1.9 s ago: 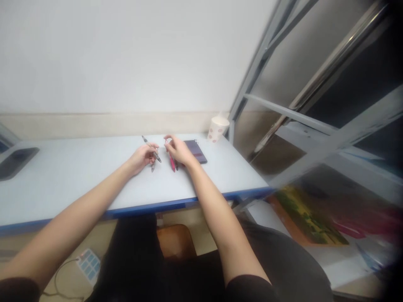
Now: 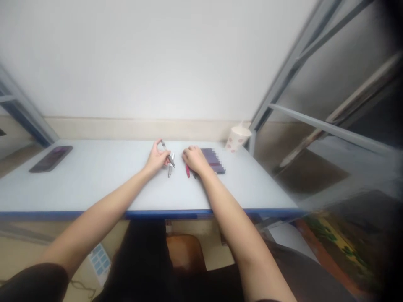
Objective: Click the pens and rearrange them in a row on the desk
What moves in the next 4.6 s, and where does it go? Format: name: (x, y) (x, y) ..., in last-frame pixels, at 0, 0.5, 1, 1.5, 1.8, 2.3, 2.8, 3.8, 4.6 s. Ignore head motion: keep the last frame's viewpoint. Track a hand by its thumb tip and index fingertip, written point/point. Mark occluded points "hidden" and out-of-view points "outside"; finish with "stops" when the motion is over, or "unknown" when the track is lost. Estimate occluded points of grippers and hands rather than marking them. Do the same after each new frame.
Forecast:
black and clear click pen: (168, 154) (162, 150) (174, 154) (173, 156) (174, 157) (176, 155) (179, 153) (181, 153) (176, 155)
left hand: (171, 152)/(161, 140) (167, 146)/(158, 142) (171, 152)/(166, 158) (170, 155)/(168, 165) (171, 157)/(167, 166) (173, 155)/(165, 165) (176, 153)/(167, 165) (177, 159)/(175, 162) (174, 158)/(174, 156)
right hand: (183, 154)/(181, 157) (169, 155)/(178, 161) (177, 144)/(181, 162) (175, 156)/(179, 159) (177, 157)/(182, 162) (179, 155)/(184, 155) (188, 150)/(189, 145) (186, 151)/(188, 146) (183, 153)/(186, 152)

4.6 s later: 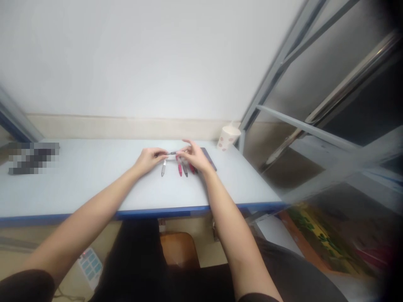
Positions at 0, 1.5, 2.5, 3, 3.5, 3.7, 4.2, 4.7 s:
black and clear click pen: (171, 154) (175, 156) (173, 165) (169, 161) (177, 161) (177, 159) (175, 159) (174, 161)
white click pen: (164, 167) (164, 167) (164, 167) (164, 167) (165, 162) (163, 162) (159, 157) (160, 157)
left hand: (168, 157)/(169, 155) (169, 156)/(170, 155) (169, 158)/(175, 160) (167, 154)/(175, 154) (168, 162)/(165, 153) (166, 161)/(165, 150) (160, 154)/(156, 142) (159, 153)/(156, 142)
right hand: (177, 152)/(180, 151) (178, 158)/(180, 159) (175, 152)/(173, 151) (170, 147)/(170, 142) (177, 146)/(178, 144) (177, 146)/(178, 142) (177, 145)/(178, 142) (172, 150)/(172, 146)

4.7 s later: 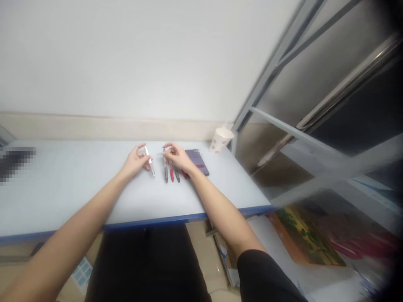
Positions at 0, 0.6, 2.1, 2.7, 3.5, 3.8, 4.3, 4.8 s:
black and clear click pen: (166, 166) (166, 167) (168, 171) (172, 173) stops
white click pen: (150, 161) (150, 160) (148, 163) (154, 152) (156, 157) (161, 159) (165, 161) (165, 159)
left hand: (150, 157)/(146, 145) (150, 157)/(144, 143) (150, 156)/(146, 146) (153, 154)/(147, 152) (155, 159)/(155, 155) (156, 162)/(154, 165) stops
right hand: (163, 154)/(163, 150) (163, 153)/(164, 150) (164, 157)/(163, 159) (160, 148)/(170, 163) (163, 148)/(174, 164) (165, 150)/(177, 163) (164, 161)/(166, 164) (166, 159)/(169, 161)

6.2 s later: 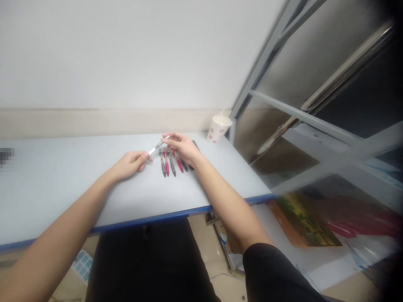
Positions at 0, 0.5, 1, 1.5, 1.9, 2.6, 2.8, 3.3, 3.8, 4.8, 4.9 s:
white click pen: (158, 146) (150, 152) (147, 154) (151, 154) (149, 154) (150, 152) (141, 148) (143, 150) (145, 158) (149, 162) (149, 163)
red click pen: (179, 164) (179, 164) (179, 164) (179, 164) (179, 164) (179, 164) (179, 164) (179, 164) (186, 165) (172, 169) (171, 169)
black click pen: (184, 165) (184, 165) (184, 165) (184, 165) (184, 165) (184, 165) (184, 165) (184, 165) (187, 166) (176, 171) (174, 172)
left hand: (151, 155)/(151, 164) (145, 152)/(141, 163) (148, 156)/(146, 157) (148, 156)/(147, 156) (148, 155)/(148, 157) (143, 155)/(144, 155) (138, 149)/(135, 143) (149, 148)/(137, 136) (149, 149)/(146, 143) (154, 151)/(151, 147) (154, 151)/(151, 146)
right hand: (163, 141)/(164, 138) (153, 149)/(159, 153) (153, 150)/(158, 157) (152, 154)/(157, 157) (155, 151)/(162, 160) (157, 148)/(165, 158) (153, 156)/(161, 159) (145, 168)/(156, 166) (169, 146)/(175, 151) (164, 159)/(171, 166) (164, 159)/(170, 165)

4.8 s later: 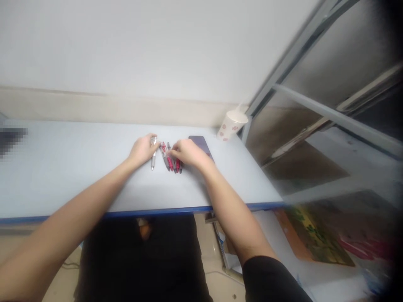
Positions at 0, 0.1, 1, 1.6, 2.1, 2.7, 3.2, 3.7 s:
black and clear click pen: (165, 158) (164, 158) (154, 159) stops
red click pen: (169, 159) (167, 159) (159, 157) stops
grey click pen: (173, 160) (171, 160) (163, 159) stops
red click pen: (177, 164) (176, 164) (166, 161) (166, 163) (166, 160) stops
black click pen: (181, 166) (179, 166) (170, 164) (170, 165) (169, 165) (171, 159) (173, 156) (175, 149)
right hand: (170, 153)/(176, 160) (169, 152)/(176, 159) (168, 155)/(166, 155) (163, 160)/(163, 152) (162, 161)/(158, 148) (170, 159)/(181, 164) (170, 155)/(176, 162) (172, 150)/(175, 155)

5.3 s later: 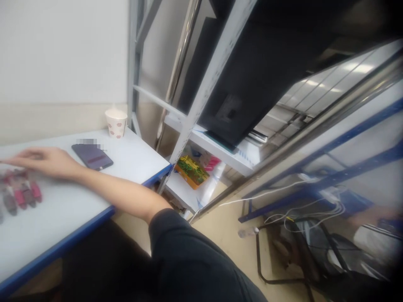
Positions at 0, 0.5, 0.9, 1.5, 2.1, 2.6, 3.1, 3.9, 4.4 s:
black click pen: hidden (17, 169) (11, 162) (13, 164) (21, 162) (30, 150) (30, 149) (25, 158) (28, 163)
right hand: outside/(8, 167) (26, 159)/(22, 161) (17, 162)/(22, 160) (13, 152)/(42, 163) (27, 153)/(43, 156) (45, 134)/(48, 130) (50, 134)/(52, 132) (31, 151)/(42, 155) (26, 156)/(42, 165)

